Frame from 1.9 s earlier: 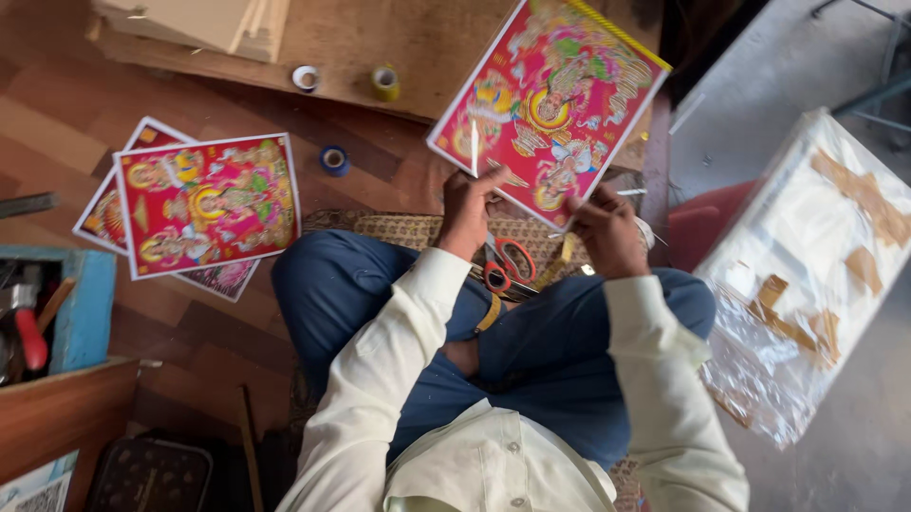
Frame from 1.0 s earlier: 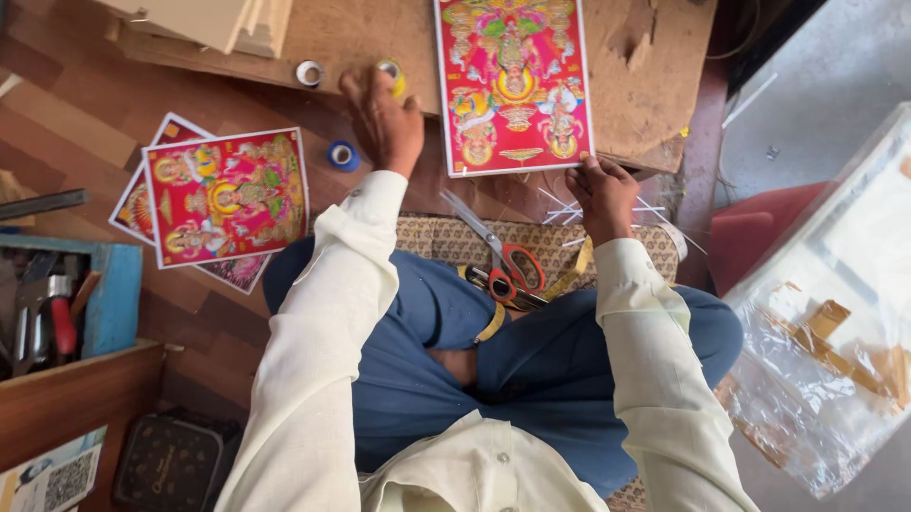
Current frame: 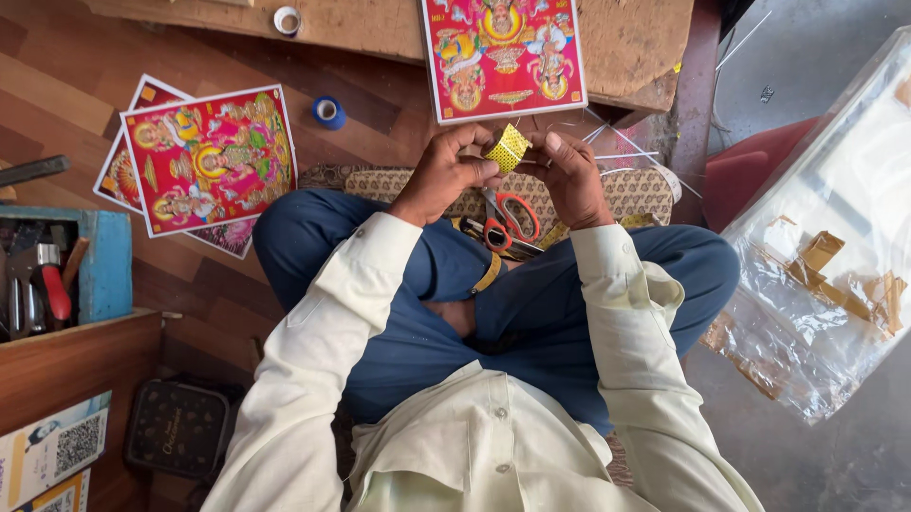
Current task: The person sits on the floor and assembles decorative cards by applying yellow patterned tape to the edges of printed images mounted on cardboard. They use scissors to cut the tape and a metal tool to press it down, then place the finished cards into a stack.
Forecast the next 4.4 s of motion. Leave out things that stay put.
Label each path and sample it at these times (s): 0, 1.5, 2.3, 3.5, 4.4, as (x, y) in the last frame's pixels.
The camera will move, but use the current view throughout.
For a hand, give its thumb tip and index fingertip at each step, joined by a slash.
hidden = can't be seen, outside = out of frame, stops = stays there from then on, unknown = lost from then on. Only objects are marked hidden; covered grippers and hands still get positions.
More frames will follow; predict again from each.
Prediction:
roll of yellow patterned tape: (508, 148) (513, 160) (430, 156) (425, 144) (432, 144)
left hand: (497, 164)/(503, 149) (504, 177)/(504, 162) (465, 161)/(442, 166) (445, 132)/(439, 138) (449, 133)/(444, 135)
right hand: (552, 138)/(529, 137) (540, 152)/(529, 151) (586, 125)/(585, 135) (595, 114)/(592, 127) (599, 111)/(597, 125)

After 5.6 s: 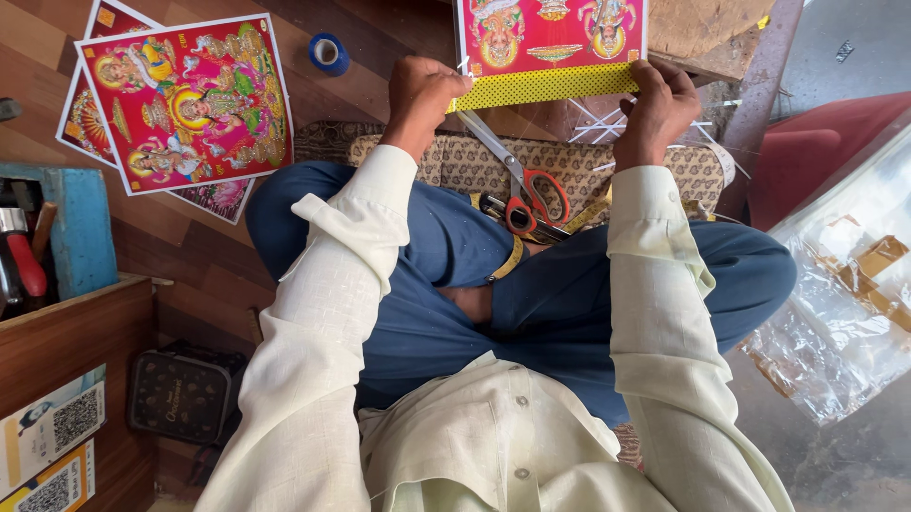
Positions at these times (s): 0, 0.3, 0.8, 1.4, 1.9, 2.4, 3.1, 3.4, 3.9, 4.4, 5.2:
red deity picture card mounted on cardboard: (551, 34) (551, 34) (551, 34) (551, 34) (551, 34) (556, 34) (560, 36) (560, 37) (559, 34) (557, 20) outside
roll of yellow patterned tape: (448, 98) (455, 98) (462, 99) (467, 90) hidden hidden hidden hidden hidden (471, 89) outside
orange-handled scissors: (521, 179) (521, 179) (521, 179) (515, 174) (515, 182) (502, 211) (485, 163) (485, 166) (512, 181) (540, 201) (540, 201)
left hand: (467, 81)/(459, 84) (472, 79)/(465, 80) (477, 80)/(472, 84) (481, 74)/(478, 77) (480, 63)/(485, 32) (470, 65)/(484, 31) (466, 75)/(480, 27) (467, 76)/(480, 27) (470, 70)/(484, 29) (466, 70)/(484, 32) outside
right hand: (644, 64)/(649, 65) (653, 60)/(658, 59) (530, 119)/(540, 73) (517, 215)/(527, 189) (525, 216)/(545, 185) (519, 220)/(492, 225) (484, 178)/(475, 168) (481, 186)/(476, 167) (516, 222)/(522, 186) (544, 105)/(578, 31) (525, 84)/(514, 76)

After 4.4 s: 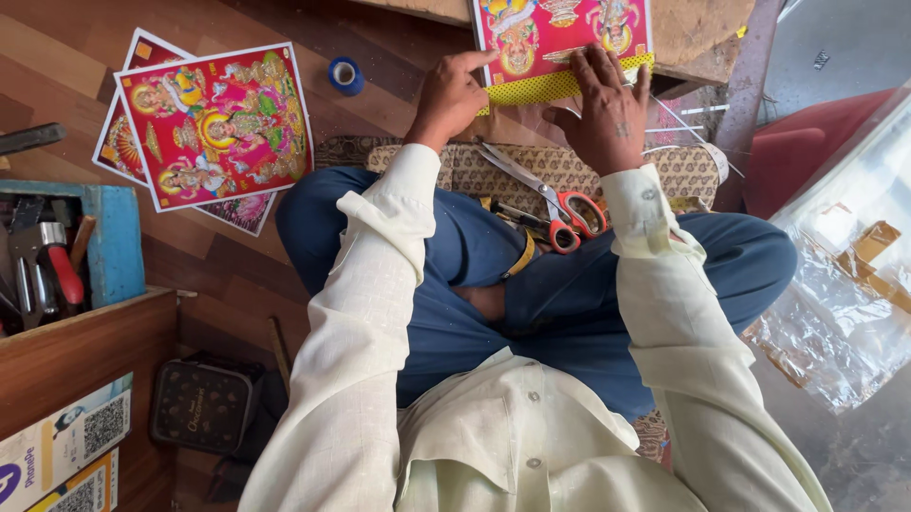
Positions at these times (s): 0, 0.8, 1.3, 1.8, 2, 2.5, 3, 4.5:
red deity picture card mounted on cardboard: (561, 37) outside outside (599, 55) (573, 59) (567, 77) (561, 82) (567, 99)
roll of yellow patterned tape: (481, 105) outside outside stops
left hand: (475, 89)/(492, 54) outside outside unknown
right hand: (549, 117)/(578, 49) (532, 98)/(519, 93) (597, 73)/(594, 76) (748, 75)/(752, 58) (684, 70)/(696, 49) (674, 43)/(672, 37) (677, 37)/(675, 45) (651, 79)/(676, 15)

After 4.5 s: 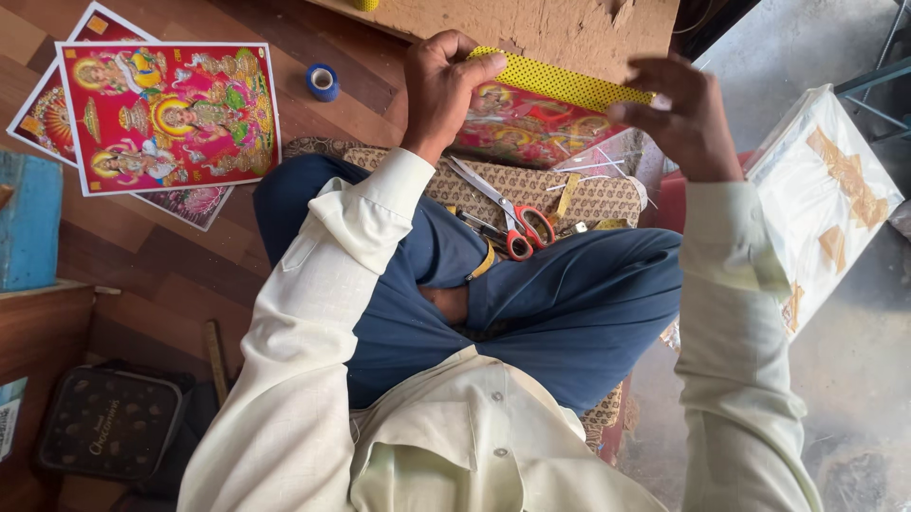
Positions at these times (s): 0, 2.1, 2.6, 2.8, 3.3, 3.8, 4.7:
metal utility knife: (484, 229) (477, 226) (601, 199) (626, 174) (610, 164) (600, 164) (603, 155)
left hand: (496, 53)/(488, 69) (480, 77)/(475, 81) (490, 65)/(490, 65) (487, 65)/(488, 67) (481, 65)/(481, 77) (477, 60)/(481, 74) (479, 56)/(483, 70)
right hand: (608, 109)/(626, 64) (488, 236)/(489, 226) (609, 199)/(625, 195) (696, 185)/(664, 174) (604, 180)/(622, 168) (592, 181)/(607, 169) (599, 172)/(612, 160)

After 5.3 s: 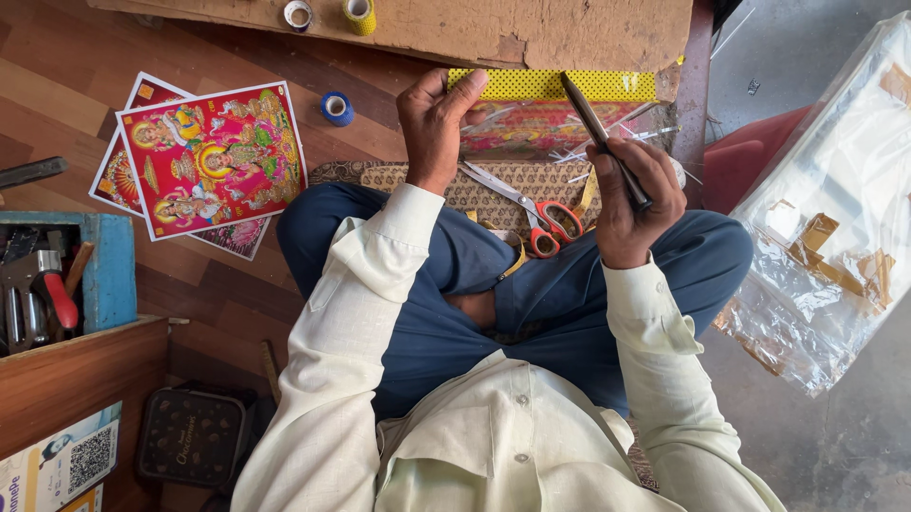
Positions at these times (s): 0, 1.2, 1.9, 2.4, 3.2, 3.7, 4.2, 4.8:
red deity picture card mounted on cardboard: (547, 117) (549, 114) (549, 112) (543, 105) (531, 111) (535, 112) (525, 115) (564, 117)
metal utility knife: (605, 139) (564, 159) (548, 213) (521, 210) stops
left hand: (475, 73)/(478, 87) (480, 73)/(486, 89) (477, 73)/(481, 85) (482, 68)/(485, 79) (482, 62)/(478, 89) (482, 62)/(474, 84) (458, 53)/(458, 65) (561, 118)/(554, 65)
right hand: (598, 154)/(611, 141) (560, 170)/(569, 161) (519, 254)/(515, 241) (527, 92)/(549, 45) (530, 72)/(543, 78) (532, 65)/(536, 50) (512, 101)/(500, 92) (614, 125)/(615, 103)

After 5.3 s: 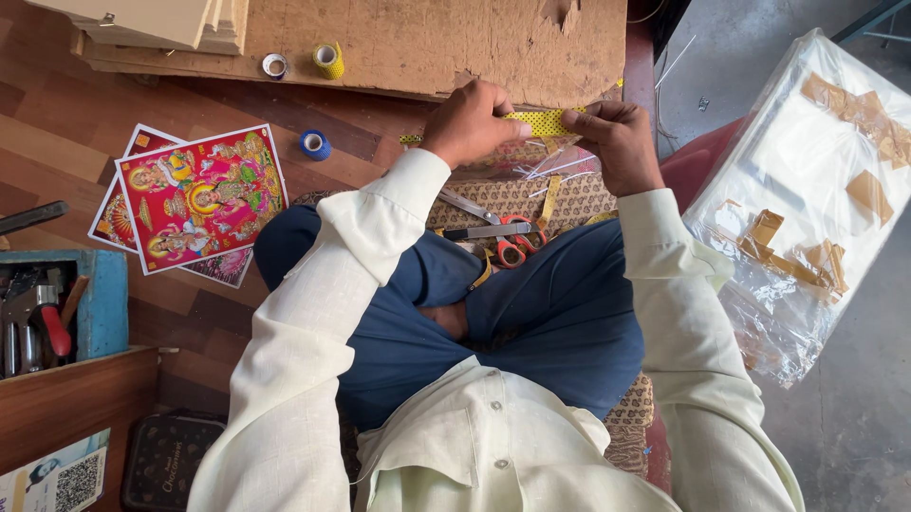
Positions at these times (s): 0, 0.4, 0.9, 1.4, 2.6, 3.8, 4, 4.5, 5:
red deity picture card mounted on cardboard: (512, 142) (513, 146) (509, 139) (501, 142) (499, 142) (498, 162) stops
small piece of yellow patterned tape: (567, 121) (598, 132) (584, 85) (560, 83) (589, 107) (564, 141) stops
left hand: (524, 135)/(504, 126) (516, 120)/(498, 118) (516, 122)/(495, 120) (515, 114)/(488, 118) (555, 103)/(555, 79) (559, 133)/(550, 129) (556, 133)/(548, 131) (556, 135)/(548, 135) (553, 126)/(545, 127)
right hand: (571, 115)/(576, 122) (614, 111)/(608, 123) (570, 121)/(580, 94) (531, 112)/(559, 83) (671, 115)/(608, 119) (560, 160)/(566, 144) (561, 159)/(568, 141) (568, 147)/(568, 133) (548, 150)/(569, 121)

